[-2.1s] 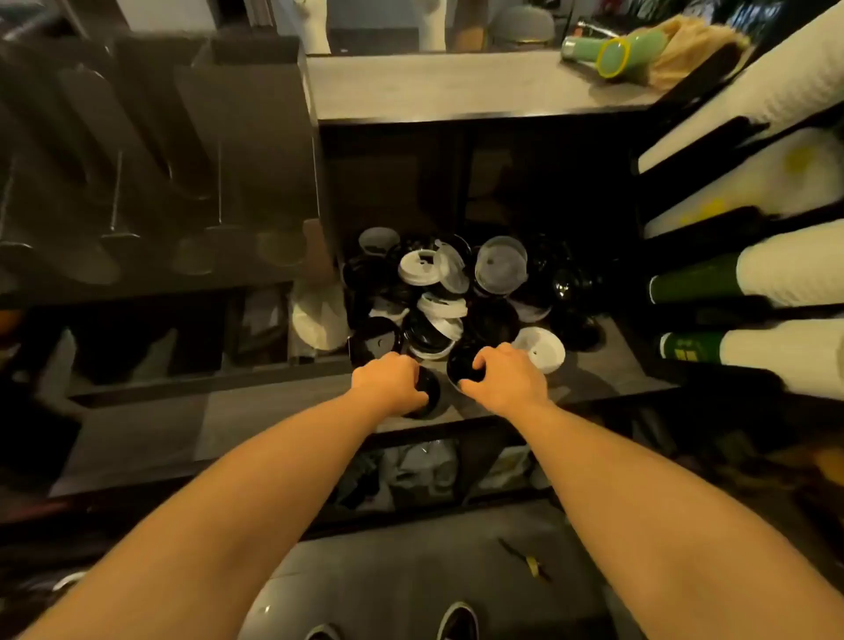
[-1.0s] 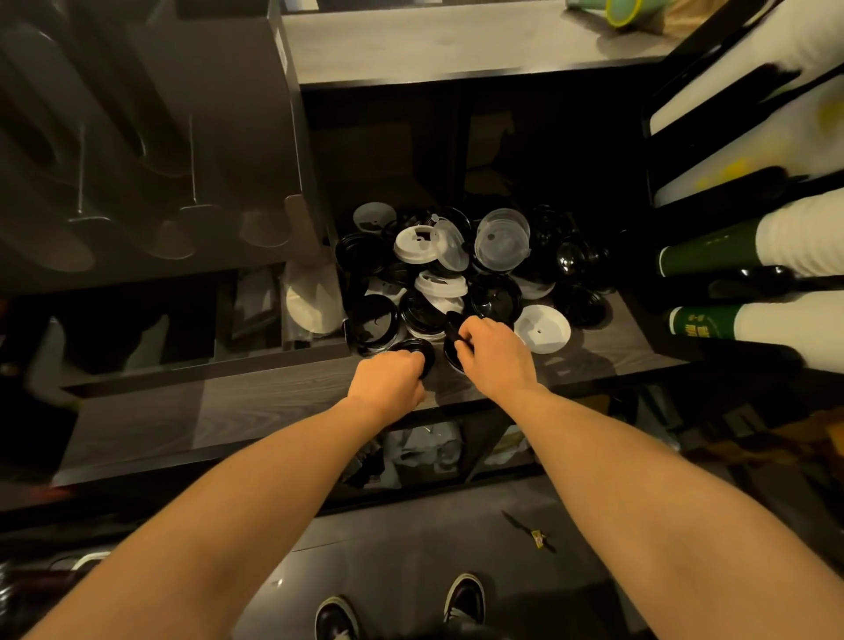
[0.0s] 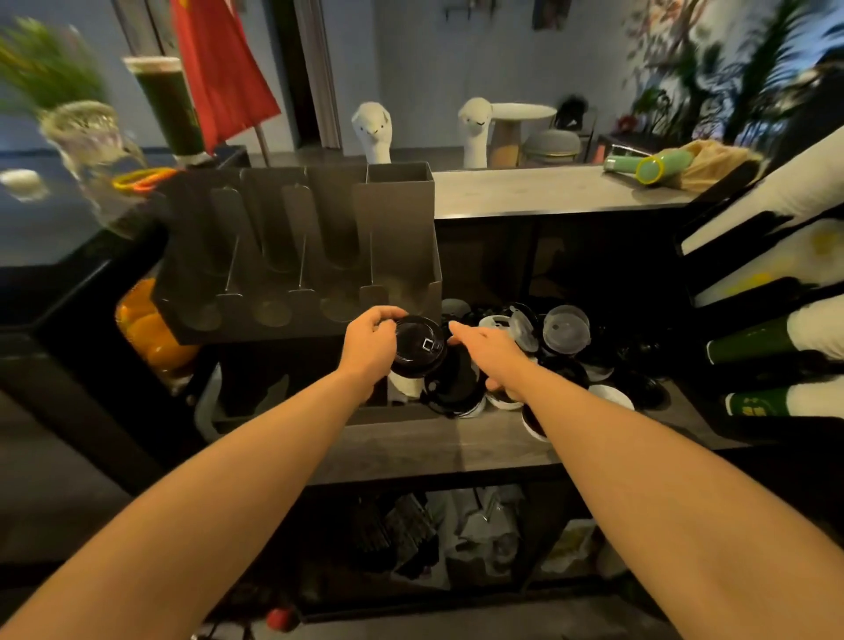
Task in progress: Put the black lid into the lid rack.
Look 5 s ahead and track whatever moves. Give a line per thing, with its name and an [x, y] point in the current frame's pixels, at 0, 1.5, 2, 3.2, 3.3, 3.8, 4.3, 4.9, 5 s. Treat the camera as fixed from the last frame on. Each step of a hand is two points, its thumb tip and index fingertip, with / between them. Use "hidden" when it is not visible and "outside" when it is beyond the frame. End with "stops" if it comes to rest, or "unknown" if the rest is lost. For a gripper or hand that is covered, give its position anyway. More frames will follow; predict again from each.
black cup lid: [418, 346] [413, 302] [414, 304] hidden hidden hidden hidden hidden hidden
black cup lid: [452, 379] hidden hidden [390, 336] [374, 328] [333, 275] [346, 287] [347, 308] [347, 307]
left hand: [390, 322]/[406, 312] [411, 309]/[403, 290] [411, 308]/[401, 292] [388, 336]/[373, 305] [387, 340]/[366, 302] [349, 297]/[331, 254] [350, 306]/[341, 265] [345, 311]/[339, 289] [346, 311]/[335, 289]
right hand: [455, 324]/[445, 341] [432, 333]/[425, 315] [433, 332]/[422, 309] [403, 297]/[399, 302] [396, 294]/[390, 300] [358, 254]/[366, 260] [361, 311]/[364, 311] [369, 333]/[361, 315] [370, 331]/[363, 314]

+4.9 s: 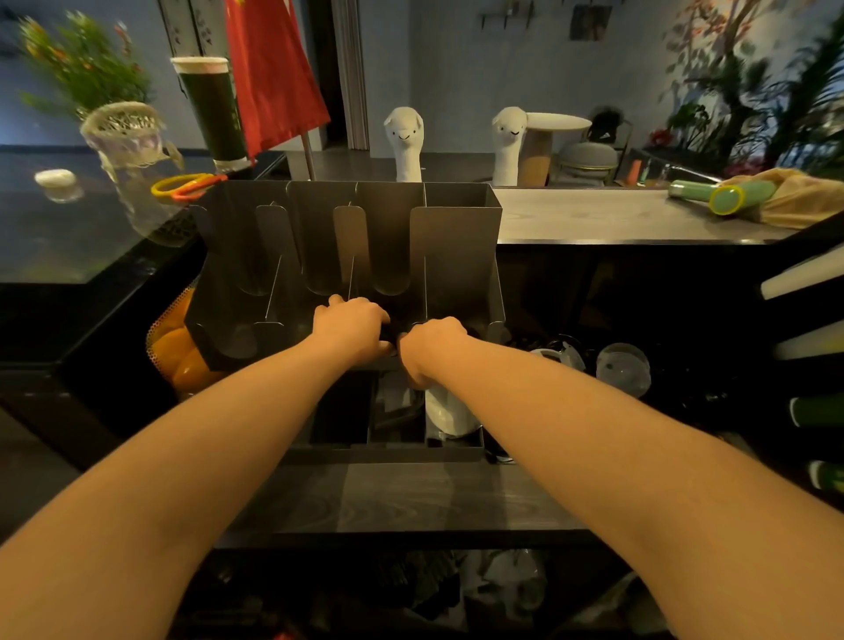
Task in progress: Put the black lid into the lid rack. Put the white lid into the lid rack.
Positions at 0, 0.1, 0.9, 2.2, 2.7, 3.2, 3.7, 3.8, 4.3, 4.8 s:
white sip lid: [547, 356] [547, 356] [547, 356] [547, 356] [551, 364] [559, 367] [563, 343] [568, 340] [571, 382] [389, 365]
translucent white lid: [572, 356] [572, 356] [572, 356] [572, 356] [569, 369] [572, 361] [585, 344] [589, 341] [591, 408] [447, 404]
left hand: [391, 345]/[384, 318] [392, 344]/[380, 318] [389, 339]/[386, 322] [567, 416]/[556, 398] [560, 376]/[541, 353] [569, 383]/[546, 364] [576, 360]/[551, 320] [580, 361]/[554, 315] [581, 422]/[557, 353] [404, 399]/[374, 340]
right hand: [419, 374]/[408, 350] [420, 372]/[411, 350] [418, 368]/[402, 337] [598, 428]/[609, 416] [580, 385]/[588, 376] [582, 375]/[582, 370] [600, 345]/[598, 348] [602, 338]/[600, 340] [632, 361]/[616, 369] [437, 354]/[437, 375]

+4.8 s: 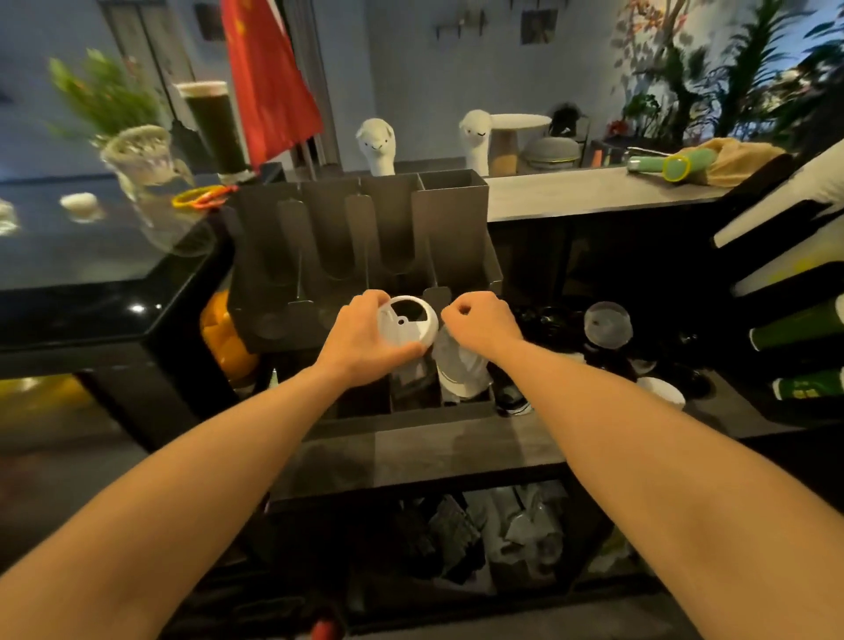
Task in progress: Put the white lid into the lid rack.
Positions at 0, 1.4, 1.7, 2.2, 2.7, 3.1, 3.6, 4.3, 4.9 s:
white sip lid: [407, 323] [340, 311] [342, 311] [337, 314] hidden hidden hidden hidden hidden
translucent white lid: [458, 358] [398, 336] [400, 348] [389, 352] [314, 324] [284, 318] [273, 296] hidden hidden
left hand: [426, 345]/[393, 304] [342, 319]/[329, 305] [338, 319]/[320, 311] [326, 304]/[319, 284] [333, 321]/[311, 300] [307, 327]/[274, 294] [266, 310]/[254, 275] [268, 336]/[261, 324] [266, 321]/[257, 321]
right hand: [447, 309]/[448, 328] [358, 330]/[359, 322] [361, 340]/[358, 327] [350, 334]/[345, 315] [326, 292]/[320, 290] [301, 294]/[297, 290] [286, 313]/[280, 298] [289, 318]/[280, 312] [290, 317]/[286, 311]

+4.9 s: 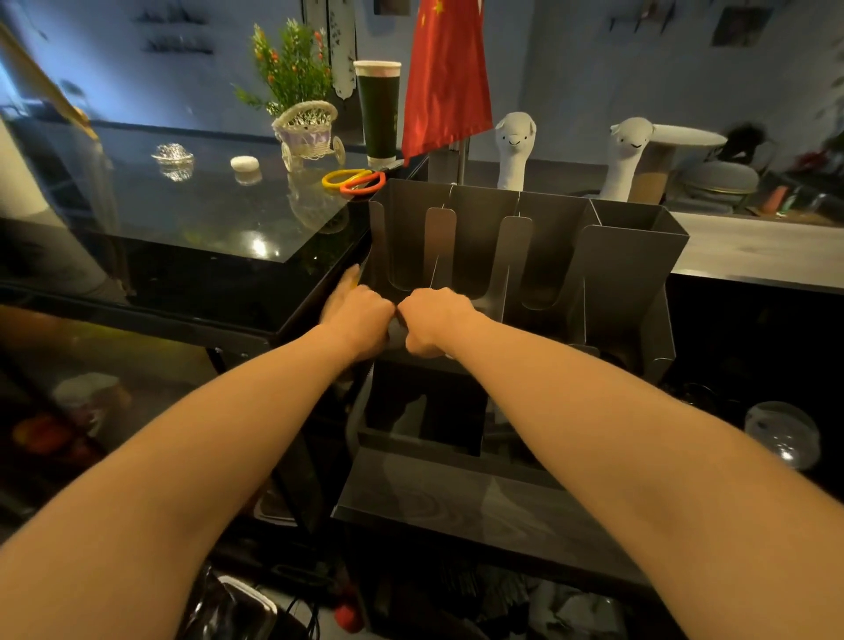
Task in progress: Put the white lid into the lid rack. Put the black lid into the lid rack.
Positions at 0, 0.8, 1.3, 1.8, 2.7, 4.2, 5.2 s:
black cup lid: hidden [632, 468] [632, 468] [638, 478] [659, 449] [550, 406] [537, 352]
black cup lid: hidden [682, 484] [682, 484] [677, 477] [696, 459] [599, 448] [561, 438]
left hand: [386, 329]/[376, 326] [538, 502]/[534, 479] [646, 511]/[648, 478] [631, 488]/[642, 447] [686, 469]/[652, 414] [564, 436]/[557, 369] [546, 352]/[549, 319]
right hand: [412, 335]/[408, 325] [568, 484]/[566, 469] [719, 527]/[723, 509] [692, 499]/[691, 466] [710, 445]/[720, 453] [590, 393]/[593, 427] [545, 407]/[545, 340]

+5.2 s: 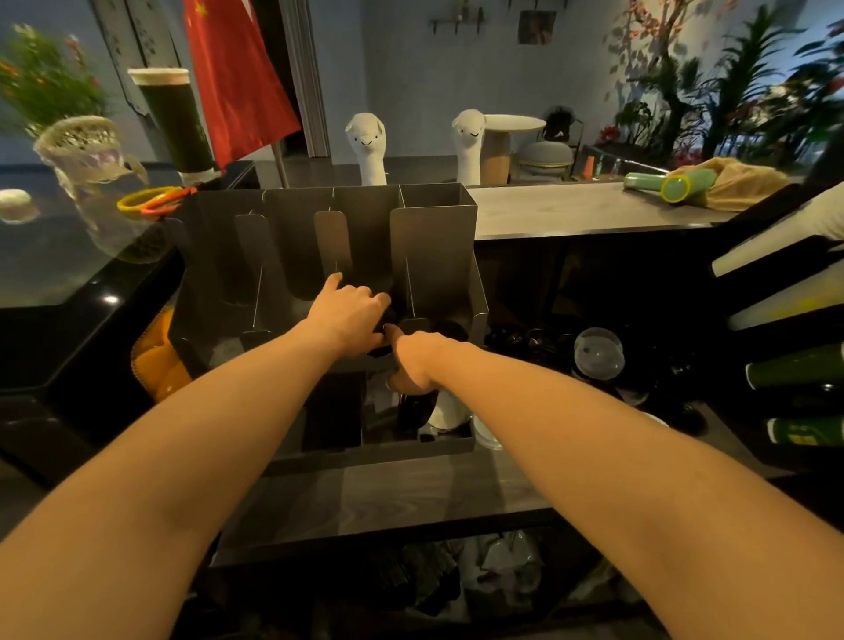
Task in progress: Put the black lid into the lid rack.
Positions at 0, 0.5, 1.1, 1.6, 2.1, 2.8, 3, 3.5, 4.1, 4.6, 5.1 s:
black cup lid: [417, 406] hidden hidden [424, 390] [445, 364] [450, 311] [451, 290] [451, 324] [450, 331] hidden hidden
left hand: [389, 332]/[389, 302] [380, 332]/[369, 339] [380, 330]/[371, 340] [389, 366]/[395, 355] [429, 368]/[435, 315] [464, 326]/[450, 274] [462, 304]/[435, 273] [460, 338]/[439, 325] [452, 337]/[430, 328] [450, 337]/[440, 344] [480, 384]/[470, 381]
right hand: [394, 383]/[386, 322] [404, 368]/[389, 318] [405, 382]/[388, 331] [437, 370]/[419, 372] [469, 339]/[446, 372] [468, 296]/[467, 297] [466, 294]/[457, 276] [474, 337]/[478, 330] [467, 342]/[473, 335] [468, 345]/[463, 326] [509, 373]/[508, 345]

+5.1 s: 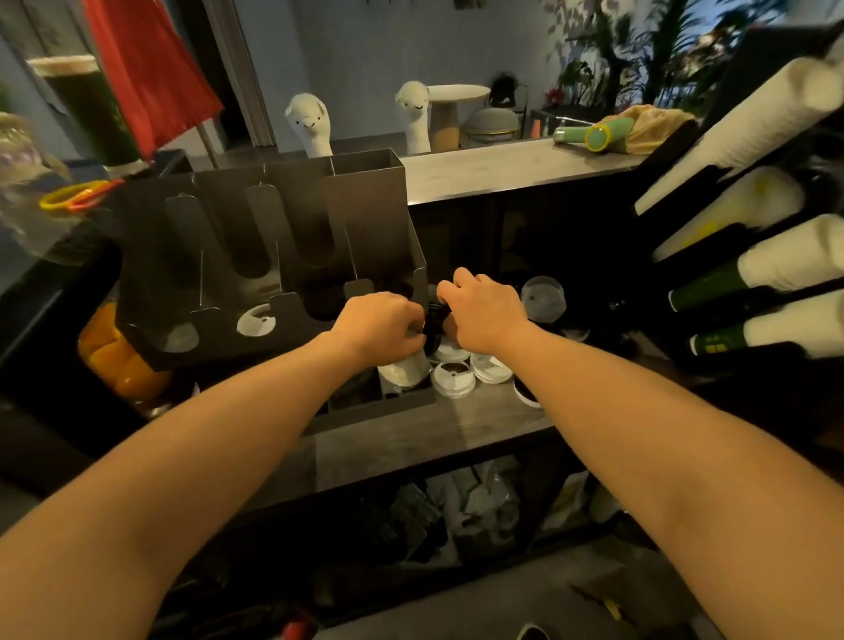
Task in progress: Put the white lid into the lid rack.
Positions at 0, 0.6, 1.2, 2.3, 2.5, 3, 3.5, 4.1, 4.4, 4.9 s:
white sip lid: [452, 377] [452, 377] [480, 368] [490, 352] [483, 347] [469, 344] [420, 356] [296, 362] [252, 314] [257, 283]
white sip lid: [492, 366] [492, 366] [498, 350] [499, 331] [496, 328] [496, 322] [456, 350] [327, 366] [305, 361] [295, 353]
left hand: [423, 331]/[416, 330] [463, 399]/[460, 380] [479, 375]/[481, 372] [482, 347]/[475, 339] [476, 344]/[467, 339] [465, 339]/[460, 341] [421, 353]/[413, 321] [316, 380]/[275, 327] [272, 330]/[229, 280] [270, 295]/[244, 274]
right hand: [450, 319]/[447, 294] [523, 389]/[524, 377] [509, 364]/[506, 348] [501, 337]/[509, 337] [498, 336]/[503, 334] [492, 331]/[506, 337] [448, 348]/[470, 360] [319, 337]/[328, 352] [305, 334]/[317, 340] [276, 323]/[258, 284]

